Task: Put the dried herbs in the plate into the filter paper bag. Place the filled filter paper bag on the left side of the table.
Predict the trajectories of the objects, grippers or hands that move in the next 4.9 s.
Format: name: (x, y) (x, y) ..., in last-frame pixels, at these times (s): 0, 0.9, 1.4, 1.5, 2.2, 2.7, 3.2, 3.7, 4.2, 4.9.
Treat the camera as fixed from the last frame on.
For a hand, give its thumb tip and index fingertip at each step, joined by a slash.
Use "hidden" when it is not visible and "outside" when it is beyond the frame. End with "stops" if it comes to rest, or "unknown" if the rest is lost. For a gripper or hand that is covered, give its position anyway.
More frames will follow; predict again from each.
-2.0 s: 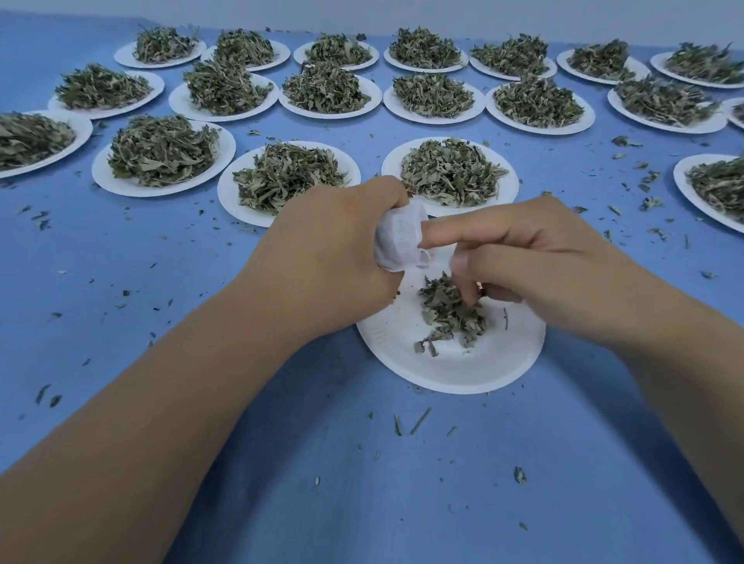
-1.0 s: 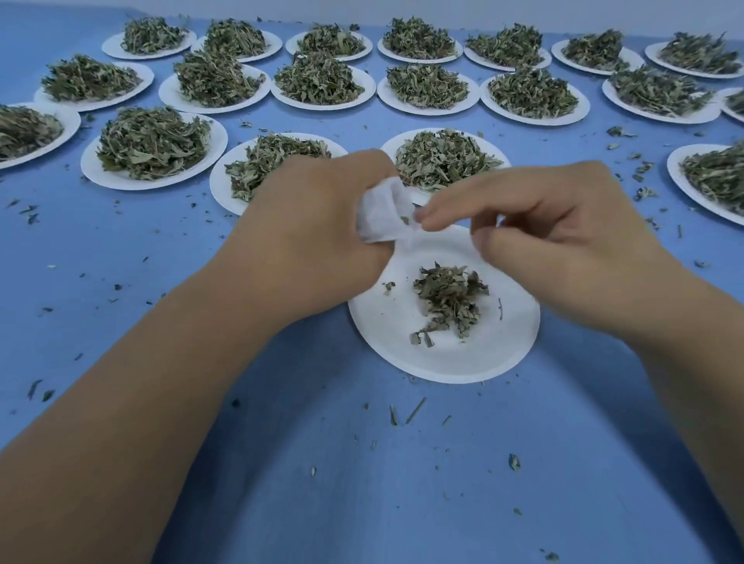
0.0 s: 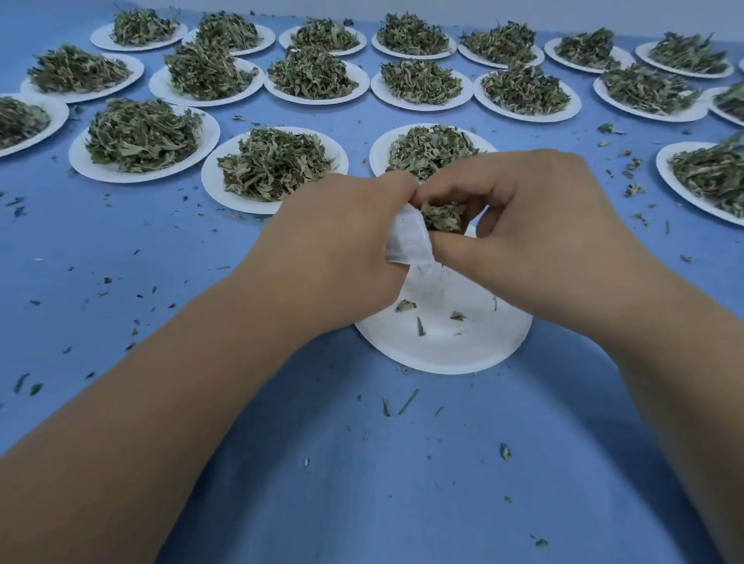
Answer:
white filter paper bag: (407, 237) (397, 231) (402, 232) (394, 224) (395, 228) (407, 262) (357, 155) (184, 177) (160, 183) (189, 182)
small clump of dried herbs: (443, 216) (396, 219) (402, 220) (396, 214) (397, 223) hidden hidden hidden hidden hidden
left hand: (396, 249)/(401, 220) (400, 243)/(413, 203) (392, 240)/(411, 212) (390, 235)/(410, 194) (394, 239)/(421, 188) (411, 251)/(434, 198) (380, 187)/(394, 122) (196, 95)/(233, 60) (230, 179)/(212, 180) (202, 162)/(207, 123)
right hand: (416, 243)/(416, 221) (414, 239)/(402, 228) (419, 228)/(436, 222) (430, 222)/(418, 217) (451, 235)/(403, 224) (438, 272)/(372, 271) (470, 201)/(413, 166) (249, 242)/(266, 187) (254, 245)/(268, 197) (315, 238)/(315, 242)

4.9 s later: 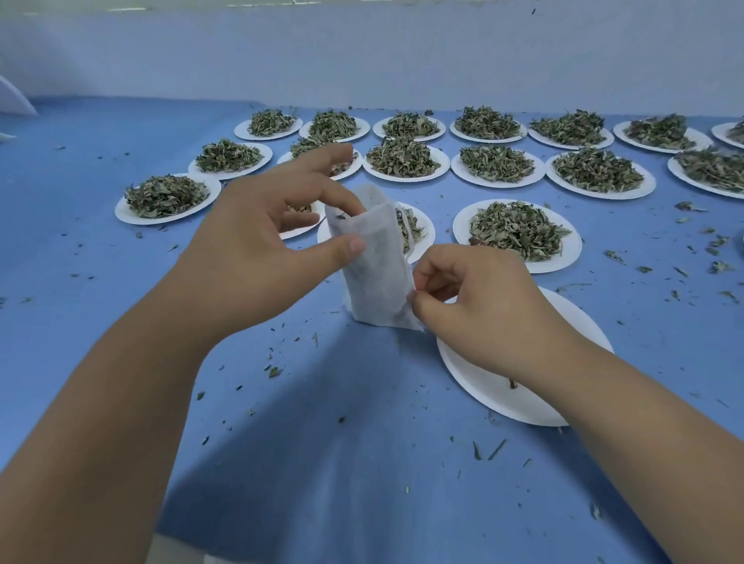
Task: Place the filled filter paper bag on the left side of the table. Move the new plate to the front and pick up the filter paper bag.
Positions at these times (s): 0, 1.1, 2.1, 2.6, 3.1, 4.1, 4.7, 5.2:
white filter paper bag: (378, 263) (372, 255) outside outside outside hidden hidden hidden
white paper plate: (524, 355) (524, 355) (524, 355) (524, 355) (524, 355) (524, 355) (524, 355) (540, 335)
white paper plate with herbs: (517, 235) (517, 235) (517, 235) (517, 235) (517, 235) (527, 233) (524, 338) (540, 329)
heap of dried herbs: (517, 229) (517, 229) (517, 229) (517, 229) (517, 229) (531, 227) (526, 331) (539, 322)
left hand: (357, 241)/(366, 216) (364, 220)/(345, 151) outside outside (238, 207)/(237, 175) (476, 224)/(477, 217) (444, 307)/(435, 269) (464, 317)/(477, 286)
right hand: (416, 296)/(417, 300) (416, 287)/(420, 290) outside (26, 223)/(33, 214) (278, 195)/(279, 176) (586, 226)/(566, 207) (617, 321)/(603, 299) (627, 317)/(613, 300)

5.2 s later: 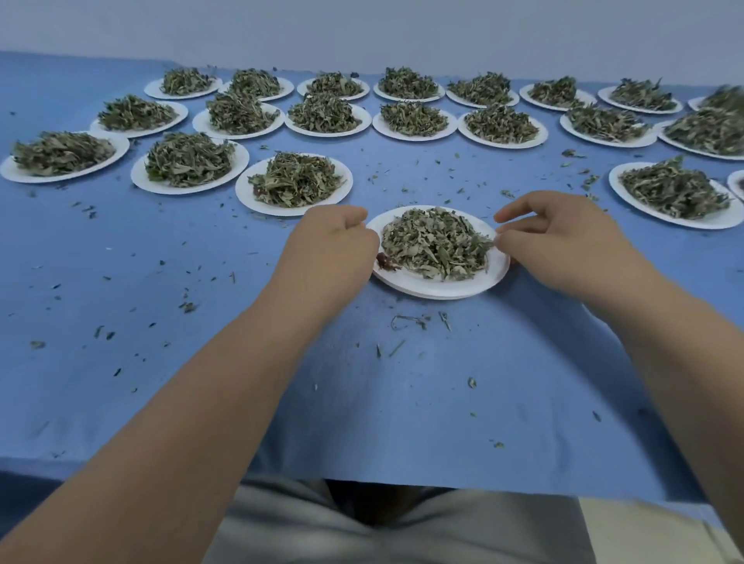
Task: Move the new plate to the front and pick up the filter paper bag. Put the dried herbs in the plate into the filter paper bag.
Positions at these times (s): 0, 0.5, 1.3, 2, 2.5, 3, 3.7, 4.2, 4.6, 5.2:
white paper plate with herbs: (437, 250) (439, 232) stops
heap of dried herbs: (434, 242) (452, 222) stops
white filter paper bag: hidden hidden hidden (680, 159) (546, 139) (727, 199) outside (611, 59) (410, 124) (379, 164)
white filter paper bag: hidden hidden hidden outside (670, 304) outside outside outside hidden hidden
left hand: (367, 240)/(378, 213) (561, 184)/(563, 146) outside (672, 167)/(676, 138) (531, 116)/(534, 106) (720, 204)/(706, 178) outside (582, 75)/(600, 54) (411, 155)/(417, 64) (361, 193)/(365, 159)
right hand: (506, 234)/(496, 221) (604, 202)/(596, 189) outside (715, 152)/(722, 140) (581, 248)/(578, 220) (738, 288)/outside outside (626, 98)/(633, 66) (448, 123)/(441, 119) (383, 188)/(364, 173)

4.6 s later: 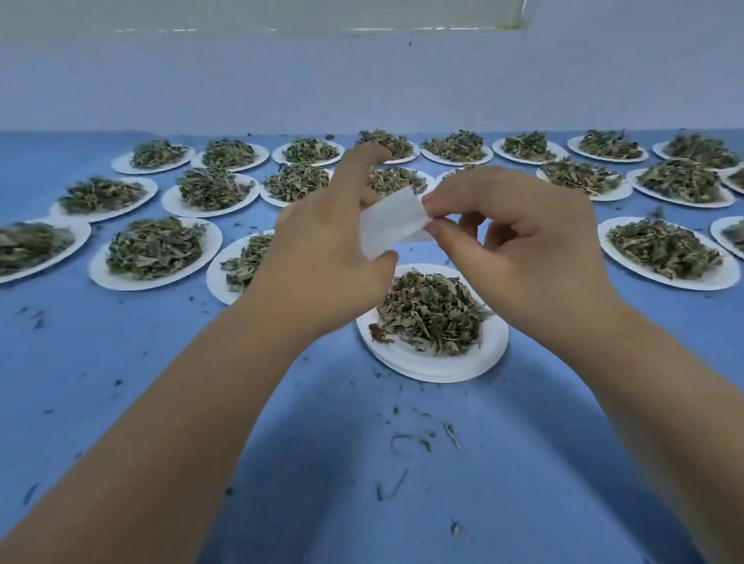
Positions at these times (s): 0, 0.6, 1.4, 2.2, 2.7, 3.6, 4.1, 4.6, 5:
heap of dried herbs: (430, 312) (430, 312) (424, 309) (438, 292) (447, 292) (436, 308) (440, 317) (438, 323) (435, 328)
white filter paper bag: (393, 222) (361, 259) (361, 272) (367, 277) (405, 276) (390, 287) (402, 292) (404, 295) (398, 286)
left hand: (396, 250)/(395, 161) (344, 285)/(345, 252) (350, 285)/(352, 253) (340, 288)/(344, 270) (398, 288)/(396, 256) (389, 303)/(387, 283) (397, 305)/(388, 294) (395, 307)/(391, 293) (403, 301)/(385, 287)
right hand: (434, 221)/(426, 218) (368, 290)/(345, 275) (409, 312)/(393, 274) (437, 277)/(420, 257) (432, 279)/(429, 262) (424, 297)/(408, 280) (423, 290)/(428, 275) (416, 296)/(425, 281) (415, 289)/(417, 267)

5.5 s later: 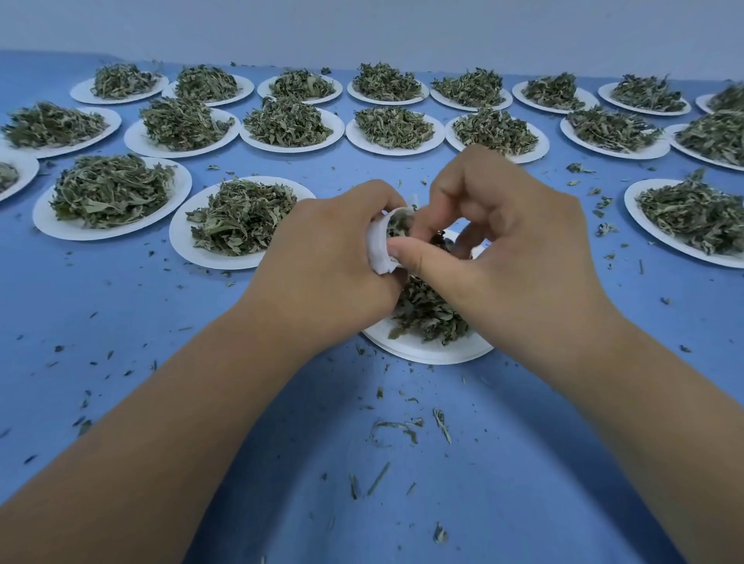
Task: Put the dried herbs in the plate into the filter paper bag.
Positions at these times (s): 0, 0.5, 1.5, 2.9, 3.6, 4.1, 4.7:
heap of dried herbs: (428, 302) (428, 302) (428, 302) (428, 302) (435, 262) (437, 281) (433, 293)
white filter paper bag: (387, 241) (386, 242) (375, 222) (386, 238) (375, 242) (396, 252) (390, 256)
left hand: (392, 262)/(403, 225) (396, 261)/(383, 248) (385, 238)/(383, 225) (390, 265)/(393, 224) (360, 267)/(354, 237) (387, 269)/(387, 237) (389, 276)/(381, 244)
right hand: (392, 238)/(438, 220) (421, 254)/(388, 264) (422, 270)/(403, 221) (446, 259)/(420, 229) (449, 240)/(445, 212) (417, 256)/(423, 237) (405, 252)/(418, 238)

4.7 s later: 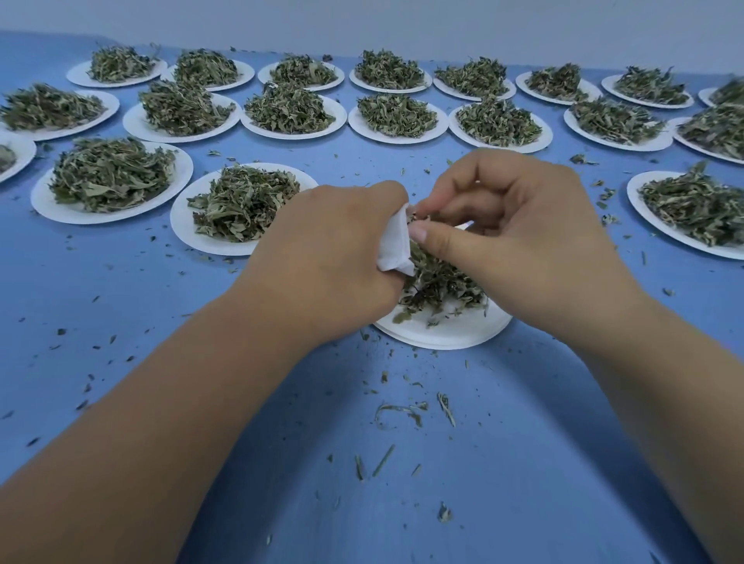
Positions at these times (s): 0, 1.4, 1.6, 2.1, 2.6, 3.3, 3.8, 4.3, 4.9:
white filter paper bag: (395, 242) (397, 258) (406, 235) (438, 230) (449, 175) (476, 199) (447, 205) (455, 219) (425, 205)
left hand: (394, 262)/(387, 230) (399, 253)/(395, 240) (401, 242)/(421, 179) (442, 228)/(481, 110) (424, 174)/(407, 156) (464, 230)/(460, 240) (421, 199)/(421, 202) (437, 196)/(437, 202) (417, 269)/(433, 127)
right hand: (411, 236)/(425, 223) (409, 256)/(389, 249) (403, 239)/(447, 194) (417, 229)/(412, 214) (436, 187)/(471, 184) (485, 206)/(502, 203) (421, 203)/(452, 175) (453, 183)/(464, 176) (417, 209)/(454, 210)

